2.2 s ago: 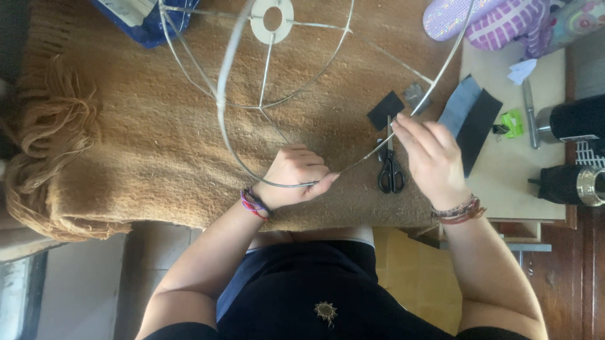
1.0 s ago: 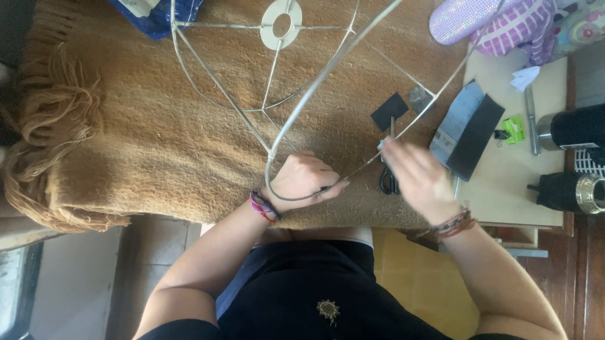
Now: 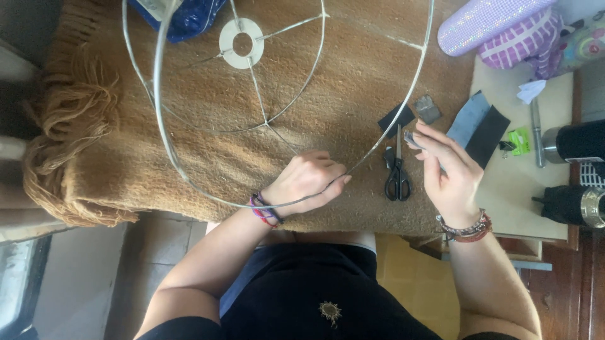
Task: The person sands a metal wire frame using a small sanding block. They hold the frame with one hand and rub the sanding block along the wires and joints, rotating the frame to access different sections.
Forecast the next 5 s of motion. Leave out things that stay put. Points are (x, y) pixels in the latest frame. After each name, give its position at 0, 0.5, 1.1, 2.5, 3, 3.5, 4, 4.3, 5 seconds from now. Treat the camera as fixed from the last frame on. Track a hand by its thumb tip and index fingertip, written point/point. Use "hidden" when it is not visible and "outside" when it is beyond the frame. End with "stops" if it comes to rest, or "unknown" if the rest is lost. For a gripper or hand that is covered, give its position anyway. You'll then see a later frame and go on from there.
metal wire lampshade frame: (242, 59) (260, 55) (278, 56) (291, 55) (286, 55) (288, 54) (293, 51) (290, 51) (287, 53)
small blue-backed sandpaper piece: (412, 141) (351, 170) hidden hidden hidden hidden hidden hidden (388, 154)
left hand: (349, 177)/(330, 186) (319, 188)/(289, 199) (340, 199)/(315, 205) (345, 200)/(322, 204) (342, 200)/(319, 205) stops
right hand: (428, 146)/(415, 137) (359, 170)/(346, 167) (377, 185)/(362, 177) (381, 179)/(366, 172) (377, 183)/(362, 175) (391, 183)/(373, 172) (383, 178)/(367, 169) (400, 168)/(382, 158) (396, 174)/(377, 165)

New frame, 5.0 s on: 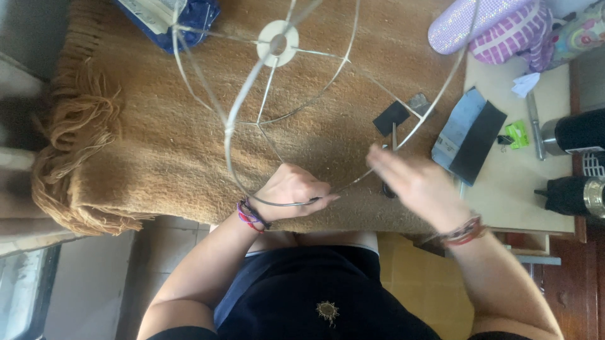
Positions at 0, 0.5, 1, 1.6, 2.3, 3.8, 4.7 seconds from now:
metal wire lampshade frame: (276, 58) (285, 49) (296, 48) (310, 49) (316, 52) (323, 55) (333, 55)
small blue-backed sandpaper piece: (381, 150) (386, 150) (357, 161) (393, 181) (402, 159) (395, 174) (409, 168)
left hand: (336, 194)/(313, 201) (331, 187)/(297, 194) (252, 134)/(192, 105) (321, 178)/(308, 174) (315, 190)/(302, 188) (314, 193)/(298, 189) (264, 165)/(230, 119)
right hand: (390, 170)/(371, 162) (403, 151)/(384, 145) (359, 161)/(355, 161) (395, 176)/(389, 176) (416, 161)/(400, 153) (402, 174)/(393, 173) (414, 167)/(405, 170)

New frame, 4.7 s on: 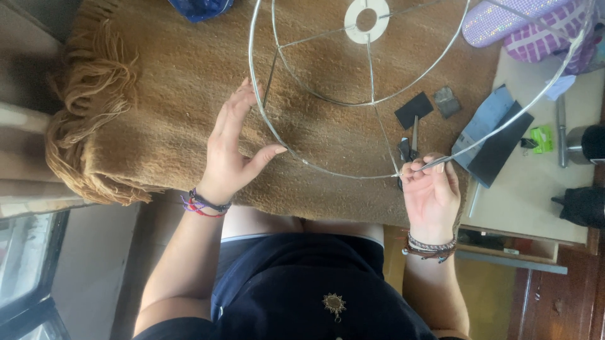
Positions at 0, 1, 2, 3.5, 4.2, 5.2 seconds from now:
metal wire lampshade frame: (367, 36) (341, 59) (290, 96) (298, 103) stops
small blue-backed sandpaper piece: (433, 163) (463, 138) (359, 147) (360, 150) (364, 148) (351, 145)
left hand: (287, 147)/(257, 95) (352, 167)/(338, 161) (334, 159)/(314, 152) (340, 155)/(316, 154) (334, 155)/(310, 153) (335, 157)/(316, 152)
right hand: (438, 163)/(429, 165) (465, 143)/(452, 138) (367, 155)/(358, 146) (344, 146)/(343, 144) (358, 152)/(336, 144) (344, 138)/(334, 131)

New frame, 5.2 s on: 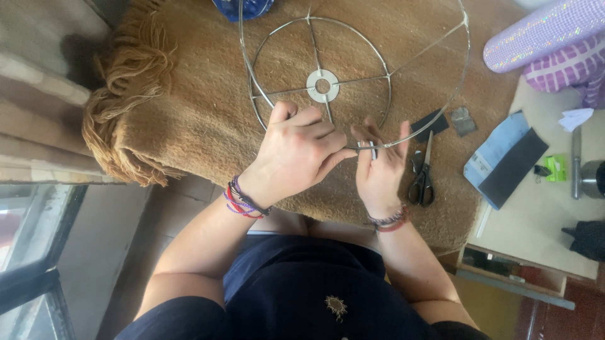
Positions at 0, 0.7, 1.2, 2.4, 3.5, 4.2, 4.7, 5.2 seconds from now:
metal wire lampshade frame: (323, 96) (321, 94) (322, 92) (325, 95) (355, 119) (352, 117) (357, 119) (366, 119)
small blue-backed sandpaper piece: (368, 148) (360, 148) (354, 148) (393, 167) (400, 173) (401, 171) (389, 169) (398, 165)
left hand: (356, 152)/(336, 147) (356, 150)/(340, 144) (352, 147)/(332, 146) (348, 155)/(344, 151) (364, 166)/(354, 162) (370, 174)/(361, 160) (378, 178)/(365, 170) (388, 176)/(381, 164)
right hand: (362, 140)/(353, 133) (351, 143)/(344, 131) (343, 146)/(337, 134) (397, 167)/(394, 161) (398, 167)/(401, 163) (403, 177)/(393, 175) (390, 179)/(385, 171) (401, 179)/(397, 169)

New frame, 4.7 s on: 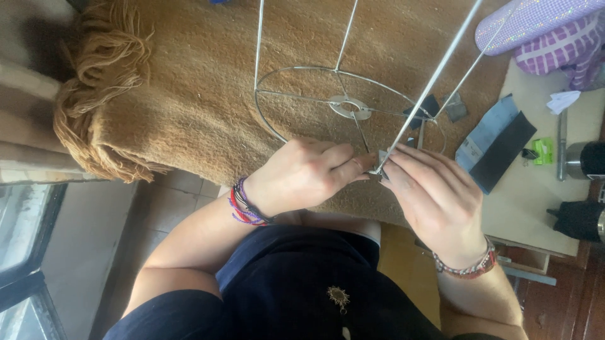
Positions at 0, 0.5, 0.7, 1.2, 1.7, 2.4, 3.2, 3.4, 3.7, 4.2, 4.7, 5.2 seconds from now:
metal wire lampshade frame: (350, 110) (359, 110) (362, 110) (361, 110) (364, 114) (355, 107) (348, 101) (347, 106) (348, 103) (355, 106) (359, 105) (365, 93)
small blue-backed sandpaper piece: (384, 161) (393, 157) (395, 159) (450, 149) (435, 181) (397, 165) (388, 157) (384, 159) (387, 150) (384, 161) (384, 162) (357, 165)
left hand: (373, 172)/(359, 164) (383, 170)/(376, 157) (385, 171)/(376, 160) (368, 178)/(373, 158) (384, 196)/(389, 166) (375, 183)/(379, 165) (331, 23)/(350, 86) (344, 17)/(351, 78) (356, 8)/(361, 66) (364, 8)/(370, 74) (375, 8)/(375, 75) outside/(378, 49)
right hand: (385, 173)/(380, 164) (396, 172)/(392, 162) (395, 172)/(393, 164) (442, 162)/(451, 165) (430, 183)/(457, 161) (404, 154)/(407, 152) (394, 144)/(399, 145) (392, 150)/(396, 148) (396, 141)/(400, 144) (393, 156)/(396, 168) (393, 158)/(395, 166) (365, 161)/(369, 164)

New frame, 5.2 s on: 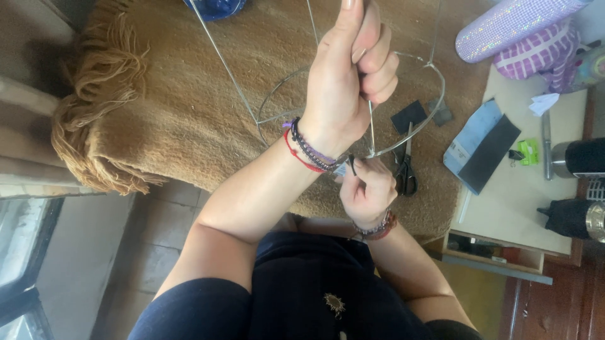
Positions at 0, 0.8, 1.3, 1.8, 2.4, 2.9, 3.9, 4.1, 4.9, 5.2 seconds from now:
metal wire lampshade frame: (344, 96) (328, 89) (327, 88) (331, 89) (335, 84) (338, 87) (309, 123) stops
small blue-backed sandpaper piece: (345, 167) (349, 174) (386, 143) (396, 142) (366, 158) (435, 138) (394, 161) (408, 178) (385, 187) (399, 179)
left hand: outside/(354, 56) (314, 30)/(328, 95) (315, 18)/(327, 83) (319, 26)/(332, 91) (325, 23)/(335, 88) (332, 21)/(340, 86) (348, 192)/(327, 188) (359, 196)/(341, 193) (350, 196)/(339, 197) (351, 194)/(338, 193)
right hand: (352, 164)/(356, 166) (356, 170)/(362, 170) (401, 136)/(403, 152) (411, 138)/(413, 149) (373, 157)/(382, 157) (446, 129)/(453, 140) (392, 157)/(379, 159) (406, 173)/(396, 169) (372, 179)/(395, 176) (406, 180)/(406, 168)

